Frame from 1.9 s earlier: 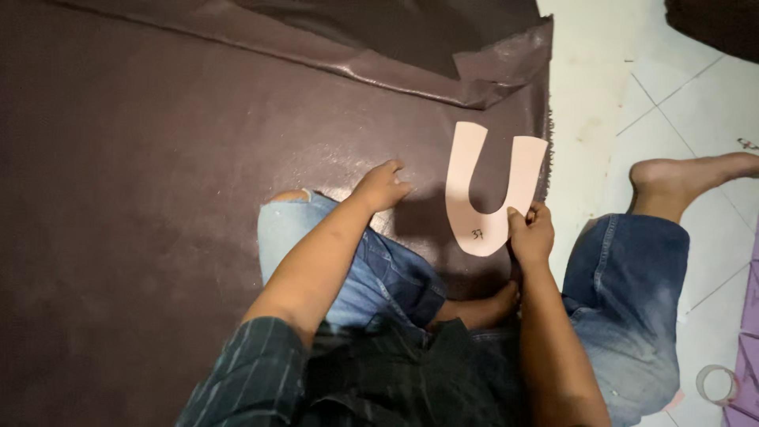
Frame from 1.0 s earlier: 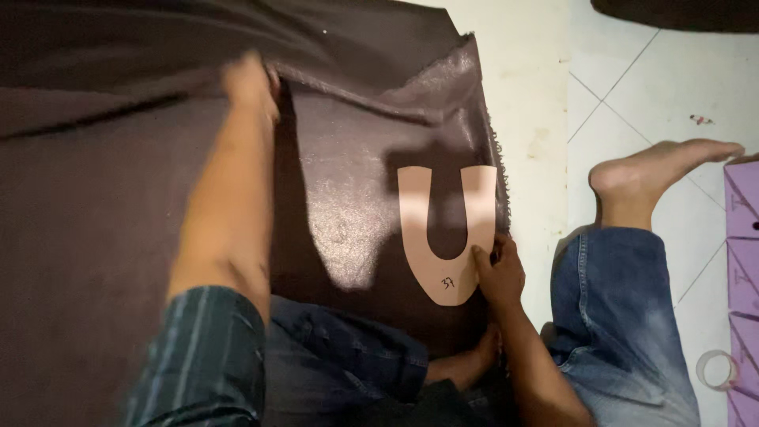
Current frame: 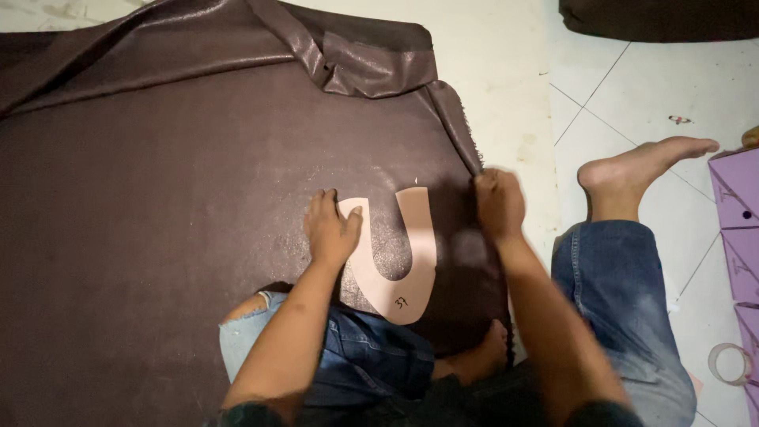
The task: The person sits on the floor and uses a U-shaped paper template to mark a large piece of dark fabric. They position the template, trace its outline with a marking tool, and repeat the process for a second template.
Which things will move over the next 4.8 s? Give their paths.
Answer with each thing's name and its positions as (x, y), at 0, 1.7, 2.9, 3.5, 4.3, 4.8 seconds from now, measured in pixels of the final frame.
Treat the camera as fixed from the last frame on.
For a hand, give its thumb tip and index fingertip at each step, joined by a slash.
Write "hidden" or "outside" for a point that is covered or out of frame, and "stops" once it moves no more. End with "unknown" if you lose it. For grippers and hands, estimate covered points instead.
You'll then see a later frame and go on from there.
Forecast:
peach U-shaped paper template marked 37: (397, 291) (355, 269) (481, 236) (436, 263) stops
left hand: (358, 211)/(331, 189) (344, 211)/(333, 193) (353, 298)/(344, 270) (403, 345)/(408, 322) (383, 226)/(364, 196) (403, 269)/(397, 238)

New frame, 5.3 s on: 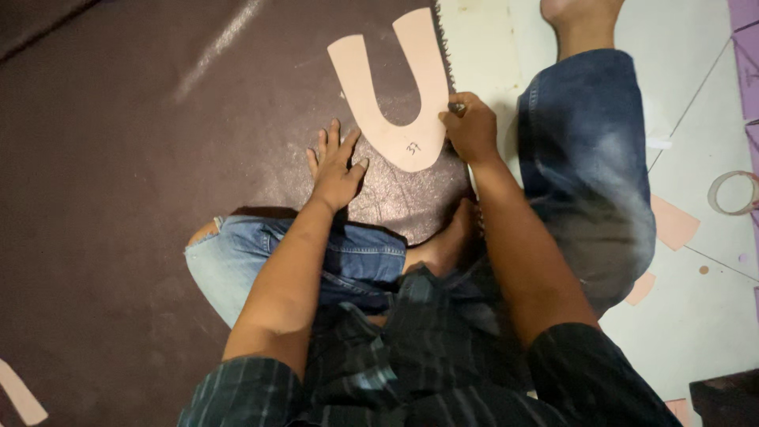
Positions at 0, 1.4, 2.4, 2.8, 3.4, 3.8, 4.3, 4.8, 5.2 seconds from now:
peach U-shaped paper template marked 37: (407, 136) (407, 131) (382, 170) (415, 99) (293, 178) (281, 179) (273, 185) stops
thin marking pen: (457, 108) (455, 104) hidden hidden (338, 147) (322, 148) (333, 149) (330, 151) (326, 156)
left hand: (366, 165)/(358, 130) (294, 100)/(250, 80) (361, 272)/(352, 267) (338, 267)/(333, 259) (243, 215)/(235, 185) (244, 209)/(243, 180) (240, 211)/(237, 182) stops
right hand: (441, 114)/(448, 101) (437, 104)/(450, 89) (422, 143)/(425, 135) (456, 111)/(459, 109) (317, 155)/(321, 146) (304, 159)/(313, 150) (318, 156)/(316, 137) (315, 165)/(309, 141) (313, 172)/(304, 144)

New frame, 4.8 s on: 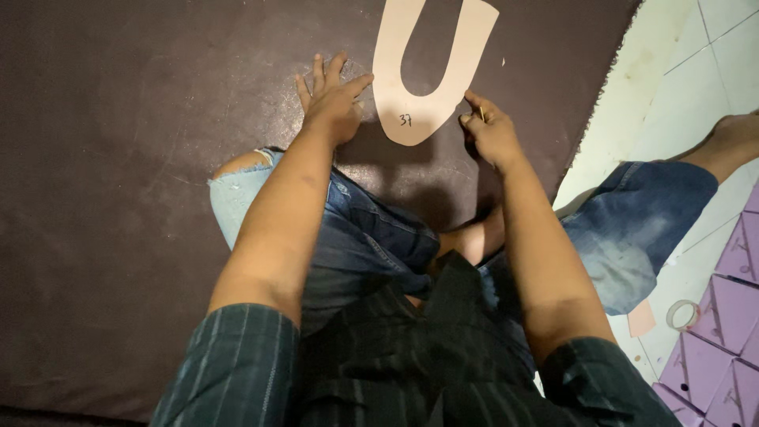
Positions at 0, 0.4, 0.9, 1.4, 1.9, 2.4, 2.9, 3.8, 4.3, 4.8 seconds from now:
thin marking pen: (482, 114) (477, 116) (473, 121) (471, 122) (469, 122) (468, 121) (464, 130) hidden hidden hidden
right hand: (461, 117)/(463, 91) (456, 122)/(459, 91) (452, 132)/(457, 91) (457, 131)/(459, 86) (454, 130)/(457, 88) (456, 130)/(458, 89) (449, 139)/(455, 103) (441, 144)/(450, 106) stops

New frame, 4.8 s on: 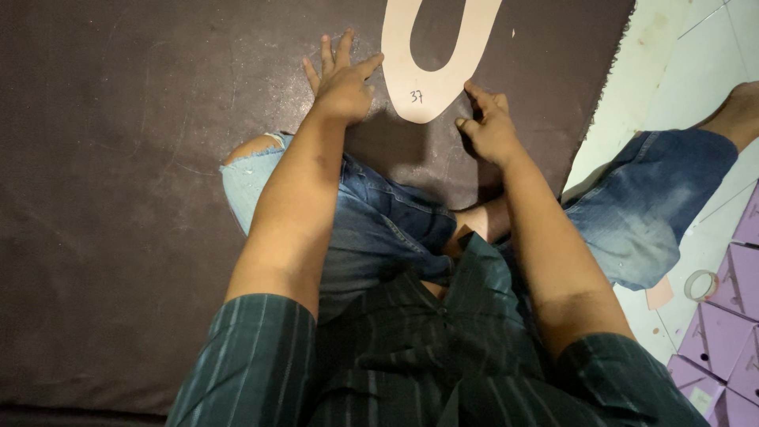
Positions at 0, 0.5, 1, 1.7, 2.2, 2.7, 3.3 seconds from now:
left hand: (365, 92)/(382, 56) (368, 92)/(383, 56) (369, 93)/(384, 57) (370, 93)/(387, 59) (375, 94)/(389, 56) (375, 96)/(390, 56) (407, 88)/(407, 40)
right hand: (457, 121)/(465, 80) (458, 122)/(465, 80) (460, 123)/(465, 79) (462, 123)/(470, 81) (461, 122)/(467, 78) (462, 124)/(469, 79) (489, 104)/(488, 84)

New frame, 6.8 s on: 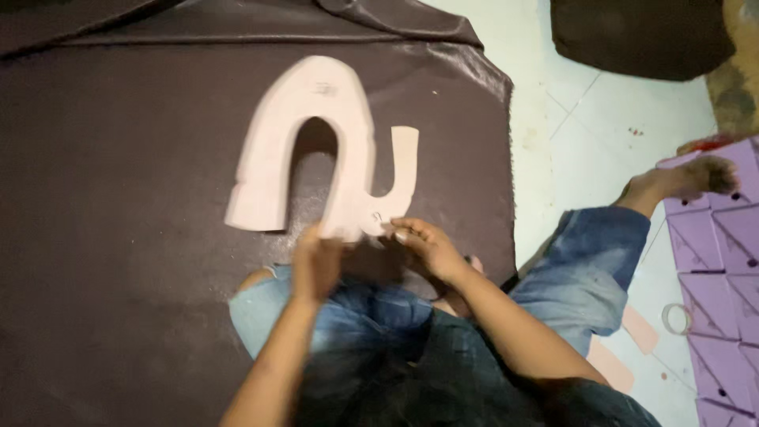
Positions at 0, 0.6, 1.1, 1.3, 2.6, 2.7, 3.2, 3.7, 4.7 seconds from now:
pink U-shaped template with red print: (318, 101) (537, 136) (501, 129) (497, 124) (504, 162) (503, 162) (503, 164) stops
thin marking pen: (409, 235) (533, 206) (514, 199) (510, 194) (499, 194) stops
left hand: (331, 230)/(343, 218) (390, 232)/(382, 213) (384, 239)/(377, 216) (383, 240)/(375, 216) (379, 242)/(373, 216) stops
right hand: (402, 234)/(392, 227) (525, 200)/(524, 204) (502, 197)/(501, 184) (499, 191)/(499, 180) (490, 191)/(493, 176) stops

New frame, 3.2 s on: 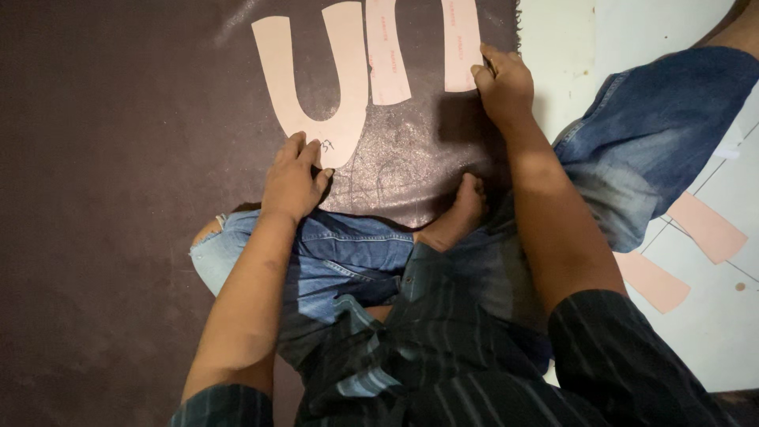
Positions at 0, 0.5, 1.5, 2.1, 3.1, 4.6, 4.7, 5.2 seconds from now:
peach U-shaped paper template marked 37: (323, 132) (325, 132) (323, 133) (324, 133) (323, 133) (272, 116) (302, 112) (488, 105)
pink U-shaped template with red print: (460, 31) (462, 35) (462, 39) (461, 42) (459, 42) (389, 17) stops
left hand: (328, 174)/(317, 142) (327, 176)/(317, 142) (328, 176)/(316, 142) (328, 177)/(316, 143) (327, 177)/(315, 142) (235, 113)/(237, 115) (262, 116)/(262, 114) (394, 125)/(390, 109)
right hand: (472, 65)/(481, 38) (473, 65)/(481, 42) (471, 64)/(478, 38) (472, 66)/(480, 40) (471, 65)/(479, 40) (452, 162)/(452, 146) (425, 158)/(426, 144) (502, 115)/(496, 116)

